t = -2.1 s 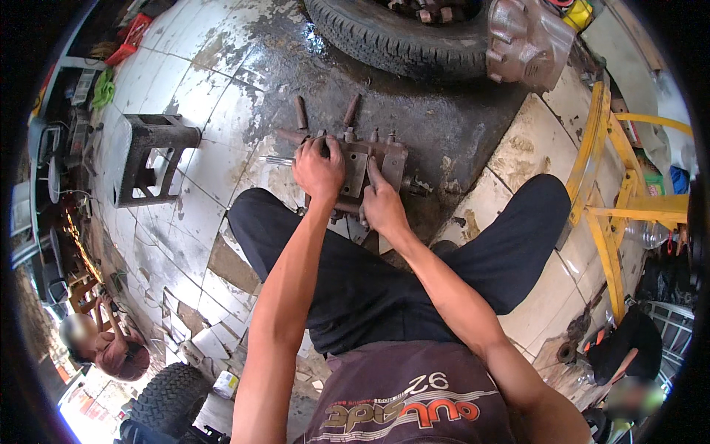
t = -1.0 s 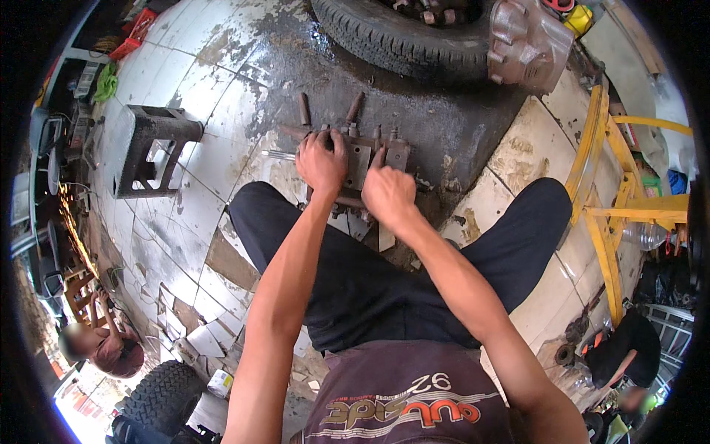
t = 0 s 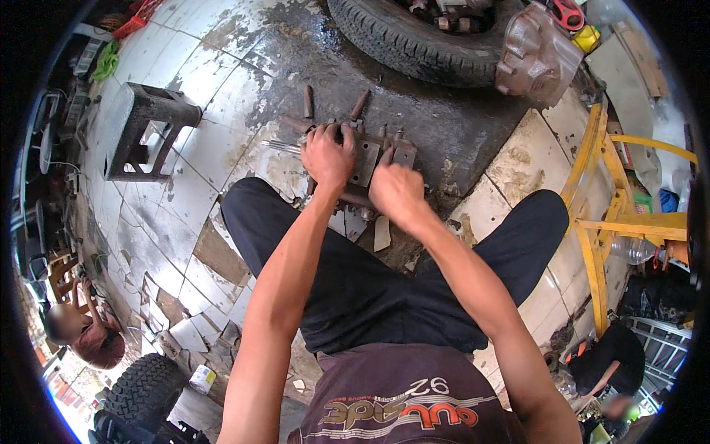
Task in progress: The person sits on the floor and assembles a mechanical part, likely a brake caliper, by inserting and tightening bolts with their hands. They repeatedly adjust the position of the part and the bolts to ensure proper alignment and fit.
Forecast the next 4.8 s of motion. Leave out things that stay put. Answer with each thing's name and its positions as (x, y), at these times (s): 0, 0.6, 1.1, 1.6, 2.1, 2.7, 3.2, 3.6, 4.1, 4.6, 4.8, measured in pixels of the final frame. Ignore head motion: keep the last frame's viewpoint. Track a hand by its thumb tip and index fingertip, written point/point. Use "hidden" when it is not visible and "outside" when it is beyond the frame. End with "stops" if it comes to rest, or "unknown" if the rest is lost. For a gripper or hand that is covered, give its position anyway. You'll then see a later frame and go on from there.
left hand: (344, 127)/(336, 128) (345, 126)/(336, 126) (342, 127)/(334, 127) (331, 123)/(326, 129) (330, 125)/(321, 119) (338, 128)/(331, 124) stops
right hand: (381, 187)/(394, 152) (380, 179)/(385, 177) (376, 176)/(382, 177) (374, 184)/(383, 174) (375, 189)/(383, 173) (376, 185)/(383, 168) (377, 182)/(381, 184) (379, 189)/(385, 170) (377, 181)/(385, 160) (381, 175)/(383, 157) (381, 169)/(382, 155)

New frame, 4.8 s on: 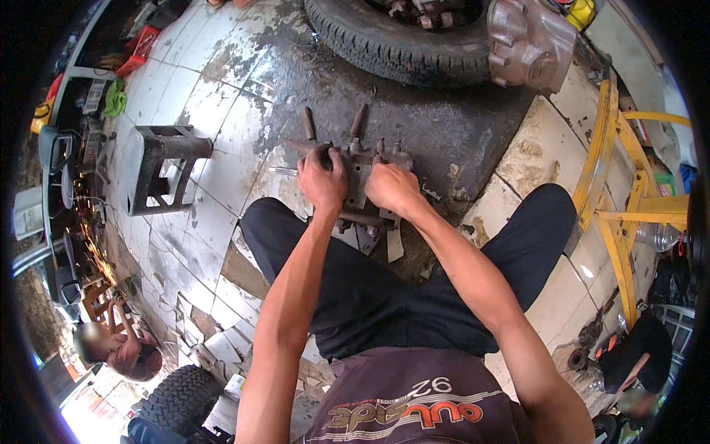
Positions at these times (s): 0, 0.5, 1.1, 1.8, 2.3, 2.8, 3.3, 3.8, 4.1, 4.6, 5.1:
left hand: (333, 150)/(328, 148) (334, 150)/(327, 147) (335, 151)/(328, 148) (338, 149)/(329, 147) (338, 149)/(330, 149) (314, 150)/(327, 152) (340, 141)/(327, 131) (357, 148)/(341, 141) stops
right hand: (380, 187)/(382, 171) (380, 181)/(380, 171) (378, 201)/(382, 200) (381, 191)/(386, 189) (379, 194)/(382, 193) (375, 191)/(379, 189) (377, 193)/(381, 189) stops

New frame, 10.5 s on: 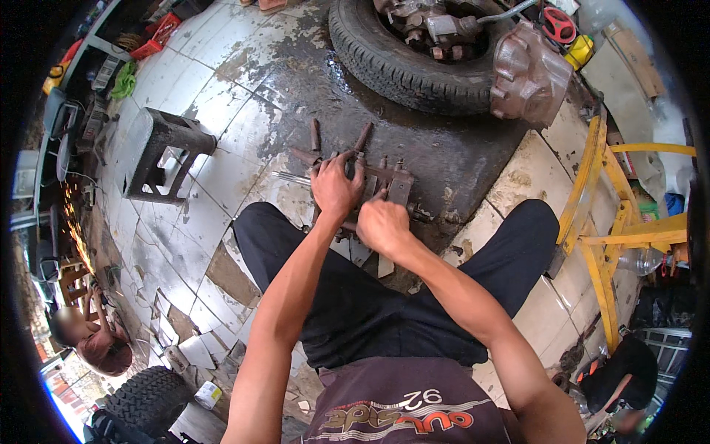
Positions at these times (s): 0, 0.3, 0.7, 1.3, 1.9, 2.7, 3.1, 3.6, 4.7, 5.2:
thin metal scraper tool: (386, 189) (390, 180) (390, 181) (391, 182) (392, 179) (382, 201) (387, 176) (390, 179) (433, 166) (401, 194)
left hand: (359, 163)/(349, 154) (359, 163)/(349, 155) (362, 162)/(352, 152) (360, 163)/(351, 154) (359, 162)/(350, 154) (357, 164)/(347, 156) (356, 163)/(346, 153) (358, 161)/(348, 153) (345, 151)/(341, 158) (350, 156)/(337, 162)
right hand: (372, 214)/(378, 212) (378, 210)/(384, 206) (382, 197)/(385, 199) (379, 210)/(383, 207) (379, 207)/(384, 207) (374, 231)/(375, 232) (375, 210)/(380, 209) (376, 207)/(378, 207) (440, 177)/(433, 163) (417, 213)/(407, 195)

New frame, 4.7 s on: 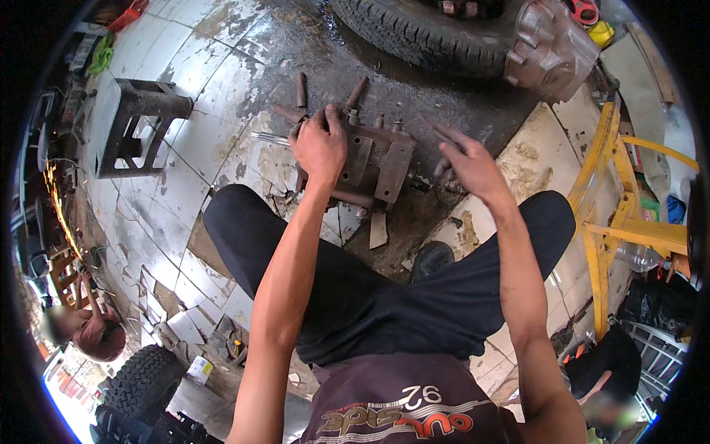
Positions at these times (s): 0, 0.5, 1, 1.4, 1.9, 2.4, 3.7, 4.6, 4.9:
thin metal scraper tool: (437, 131) (397, 160) (409, 170) (393, 131) (418, 154) (388, 132) (394, 130) (389, 143) (395, 167)
left hand: (332, 109)/(328, 117) (338, 115)/(323, 122) (342, 112)/(326, 118) (355, 111)/(333, 112) (367, 118)/(341, 113) (355, 119)/(330, 113) (355, 125)/(320, 119) (354, 121)/(320, 116) (351, 120)/(317, 118)
right hand: (445, 145)/(436, 128) (414, 183)/(404, 161) (423, 185)/(401, 157) (426, 167)/(402, 134) (431, 169)/(425, 157) (418, 167)/(398, 128) (417, 164)/(402, 131) (410, 176)/(393, 148) (411, 182)/(393, 157)

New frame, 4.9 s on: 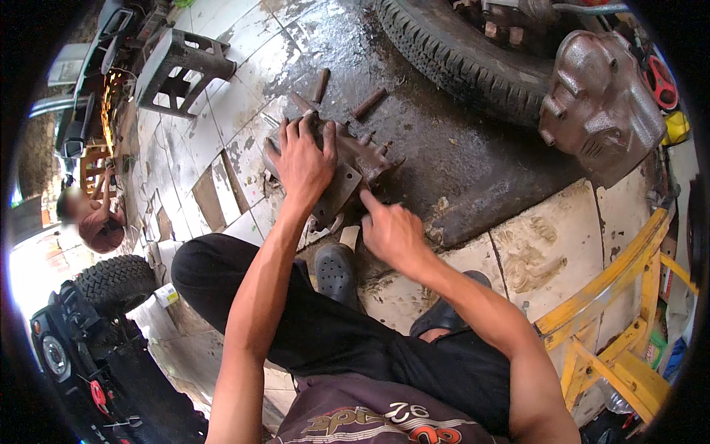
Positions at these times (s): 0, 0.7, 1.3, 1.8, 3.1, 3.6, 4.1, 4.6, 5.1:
thin metal scraper tool: (364, 189) (367, 153) (364, 163) (368, 150) (363, 164) (364, 170) (366, 178) (375, 150) (376, 152)
left hand: (331, 126)/(305, 115) (332, 145)/(299, 122) (335, 131)/(303, 115) (338, 131)/(305, 114) stops
right hand: (374, 210)/(367, 178) (382, 201)/(375, 166) (376, 199)/(369, 166) (379, 200)/(371, 161) (383, 202)/(371, 161) (384, 205)/(367, 167) (381, 199)/(371, 162) (388, 181)/(386, 153) (390, 179)/(386, 155)

